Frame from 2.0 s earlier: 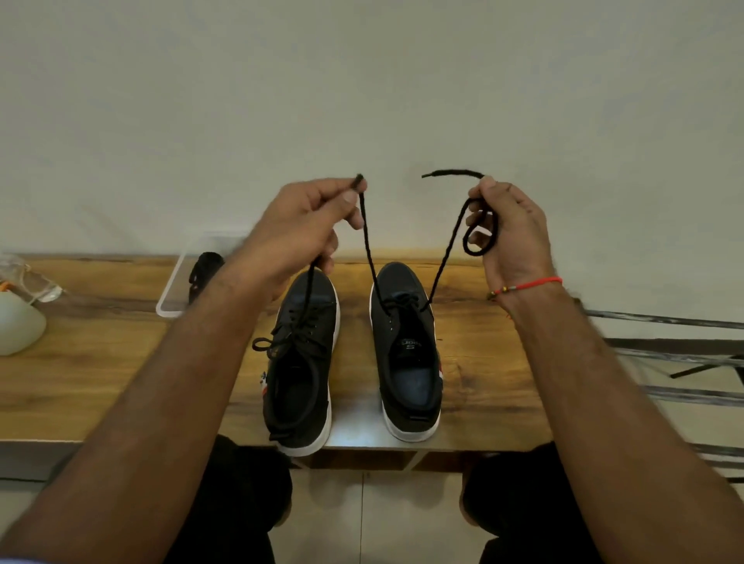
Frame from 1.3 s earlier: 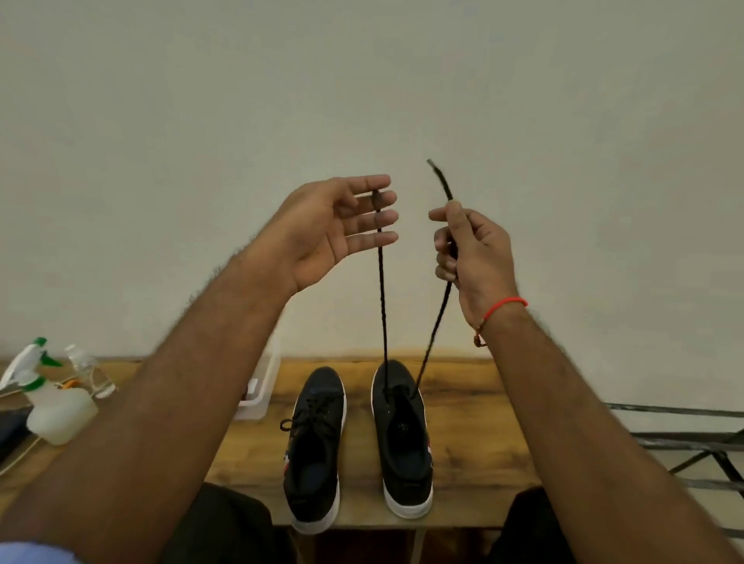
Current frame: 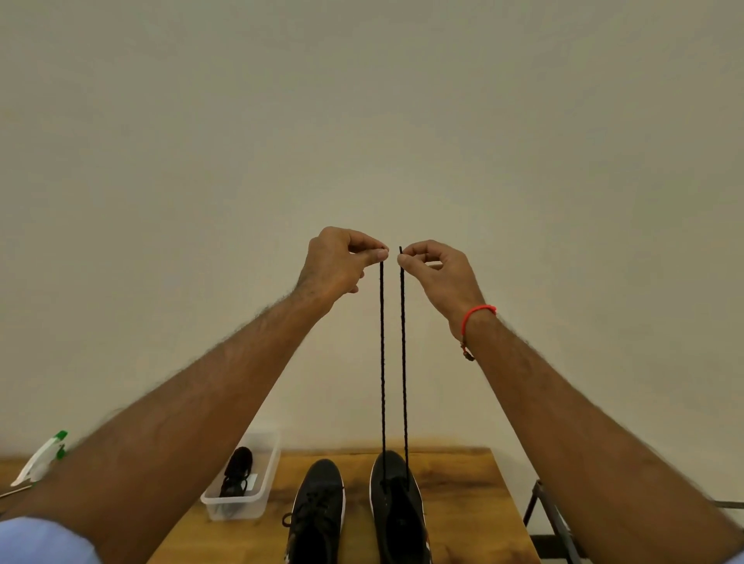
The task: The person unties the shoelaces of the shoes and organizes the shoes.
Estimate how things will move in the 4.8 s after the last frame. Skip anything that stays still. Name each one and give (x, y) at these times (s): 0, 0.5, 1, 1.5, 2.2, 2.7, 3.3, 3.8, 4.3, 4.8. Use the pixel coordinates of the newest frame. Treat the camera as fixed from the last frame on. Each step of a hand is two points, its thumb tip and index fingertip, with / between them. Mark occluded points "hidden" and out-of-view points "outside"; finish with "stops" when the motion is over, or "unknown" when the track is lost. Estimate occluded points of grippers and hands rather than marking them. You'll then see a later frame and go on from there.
black sneaker with white sole: (398, 509) (398, 509) (398, 509) (398, 509) (396, 515) (396, 517) (397, 518) (401, 521) stops
black shoelace: (394, 372) (395, 374) (430, 495) (423, 502) (392, 502) (387, 499) (387, 495) (385, 497) (396, 504) (400, 504)
left hand: (385, 249)/(384, 245) (384, 251)/(385, 250) (365, 355)/(377, 358) (377, 477)/(373, 476) (374, 492)/(379, 501) (376, 485)/(382, 497) (373, 482)/(382, 488) (363, 485)/(373, 480) (380, 500)/(381, 493) (386, 498)/(387, 494)
right hand: (401, 254)/(402, 256) (402, 258)/(402, 260) (416, 338)/(415, 340) (398, 462)/(396, 461) (391, 491)/(389, 492) (383, 495)/(384, 495) (393, 495)/(389, 491) (400, 505)/(387, 490) (399, 490)/(393, 488) (397, 485)/(394, 484)

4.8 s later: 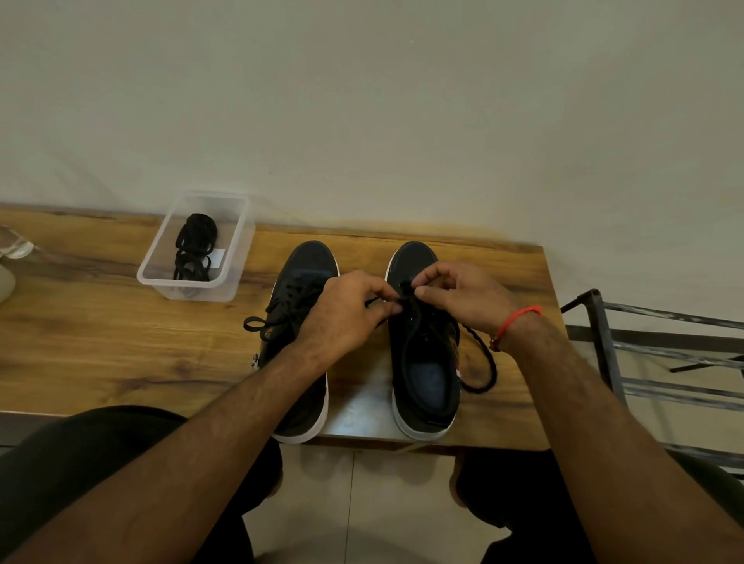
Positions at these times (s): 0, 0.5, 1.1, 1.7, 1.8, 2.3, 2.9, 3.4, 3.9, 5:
black shoelace: (418, 314) (422, 318) (367, 295) (373, 325) (374, 318) (390, 304) (370, 333) (366, 345) (386, 235) (416, 221)
left hand: (399, 305)/(402, 300) (411, 311)/(414, 303) (282, 197)/(293, 201) (397, 279)/(389, 288) (381, 237)/(382, 254) (407, 310)/(415, 279) (354, 268)/(378, 280) (386, 276)/(380, 295) (339, 187)/(359, 210) (333, 200)/(331, 191)
right hand: (418, 290)/(413, 289) (423, 298)/(409, 294) (401, 298)/(401, 297) (398, 279)/(399, 288) (390, 288)/(394, 290) (396, 275)/(394, 269) (441, 265)/(411, 262) (404, 284)/(392, 279) (400, 278)/(396, 272) (451, 230)/(441, 240)

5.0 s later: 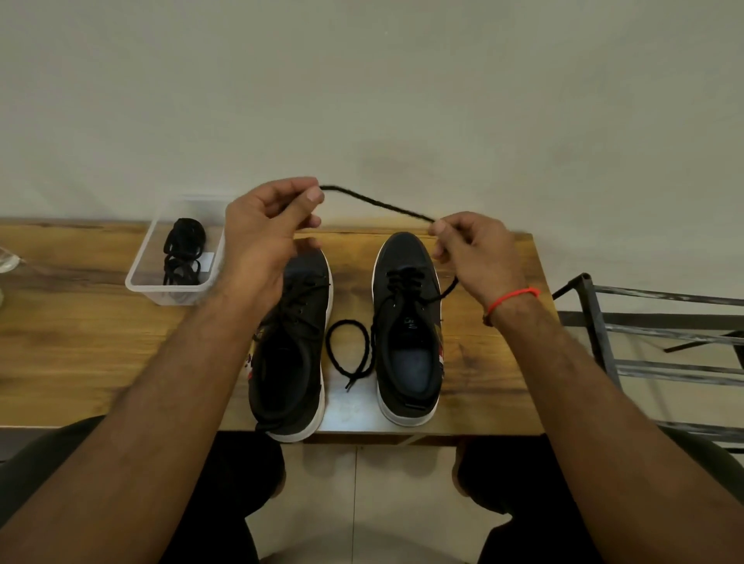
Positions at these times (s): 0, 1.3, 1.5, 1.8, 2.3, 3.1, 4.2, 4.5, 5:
black shoelace: (401, 213) (355, 297) (363, 326) (413, 297) (412, 295) (413, 294) (411, 292) (410, 293) (453, 283)
left hand: (317, 196)/(314, 188) (280, 164)/(276, 162) (390, 251)/(391, 249) (409, 293)/(405, 288) (411, 292)/(398, 289) (419, 299)/(409, 292) (411, 293)/(406, 291) (405, 292)/(405, 290) (408, 304)/(393, 253)
right hand: (437, 221)/(428, 231) (409, 305)/(425, 305) (424, 297)/(425, 306) (437, 300)/(423, 304) (431, 303)/(418, 305) (429, 301)/(419, 305) (417, 286)/(414, 296) (418, 298)/(412, 302) (520, 195)/(520, 197)

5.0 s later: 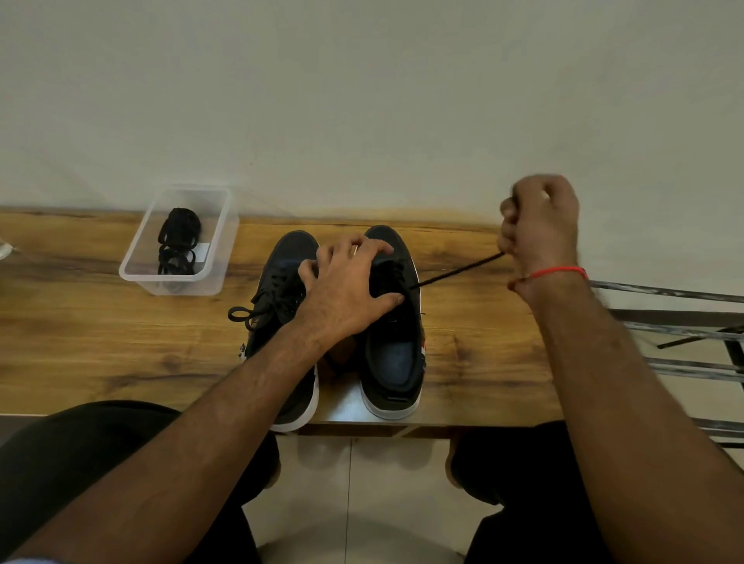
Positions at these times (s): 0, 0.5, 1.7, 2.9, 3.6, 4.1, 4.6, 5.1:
black shoelace: (448, 274) (451, 243) (452, 260) (399, 267) (433, 251) (452, 198) (475, 114) (491, 35)
left hand: (403, 295)/(388, 245) (404, 298)/(370, 239) (378, 291)/(376, 292) (313, 191)/(313, 186) (343, 104)/(384, 57) outside unknown
right hand: (516, 187)/(516, 189) (519, 183)/(509, 193) (459, 183)/(457, 191) (487, 190)/(487, 198) (552, 121)/(523, 103) outside unknown

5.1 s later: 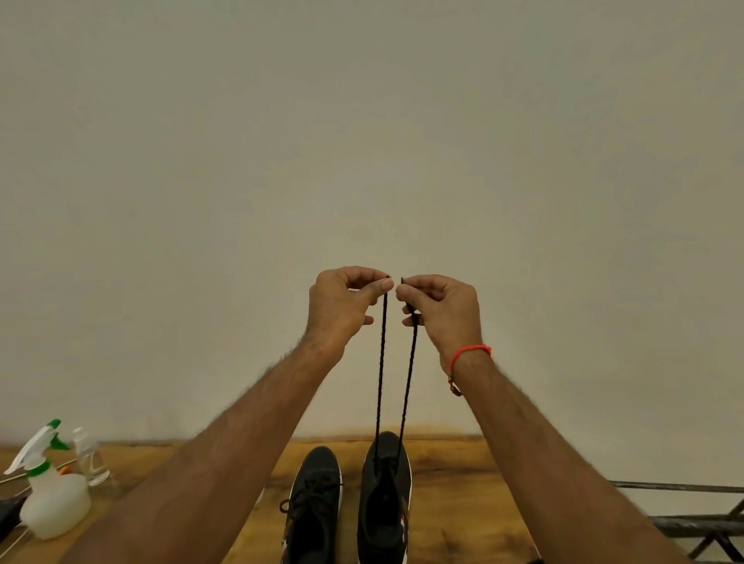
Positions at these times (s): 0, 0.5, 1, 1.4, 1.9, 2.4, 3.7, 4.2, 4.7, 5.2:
black shoelace: (394, 378) (393, 372) (392, 382) (415, 475) (407, 486) (375, 469) (373, 467) (360, 472) (359, 464) (370, 468)
left hand: (387, 278)/(386, 274) (393, 276)/(391, 273) (382, 277)/(384, 277) (363, 360)/(366, 362) (382, 470)/(369, 461) (364, 476)/(367, 479) (364, 469)/(365, 475) (349, 438)/(353, 450) (338, 433)/(346, 446) (377, 470)/(366, 480)
right hand: (402, 289)/(404, 284) (403, 281)/(402, 280) (408, 286)/(406, 283) (423, 345)/(422, 345) (390, 445)/(388, 449) (383, 468)/(381, 471) (370, 476)/(371, 474) stops

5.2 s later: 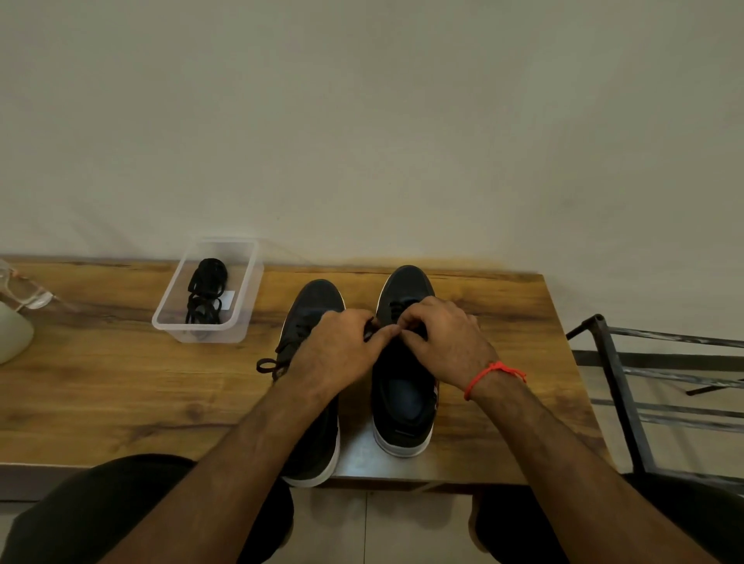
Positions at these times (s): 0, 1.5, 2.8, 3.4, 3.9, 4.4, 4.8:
black sneaker with white sole: (405, 362) (422, 373) (421, 375) (422, 374) (415, 376) stops
black shoelace: (389, 320) (369, 336) (368, 336) (429, 340) (427, 340) (428, 336) (454, 345)
left hand: (399, 324)/(382, 333) (319, 270)/(321, 261) (346, 261)/(361, 252) (427, 344)/(426, 335) (429, 344)/(423, 336) (433, 350)/(420, 334) (375, 328)/(380, 325)
right hand: (396, 327)/(397, 326) (436, 374)/(433, 341) (392, 316)/(392, 319) (449, 350)/(439, 352) (439, 353)/(433, 348) (439, 335)/(438, 339) (481, 277)/(482, 285)

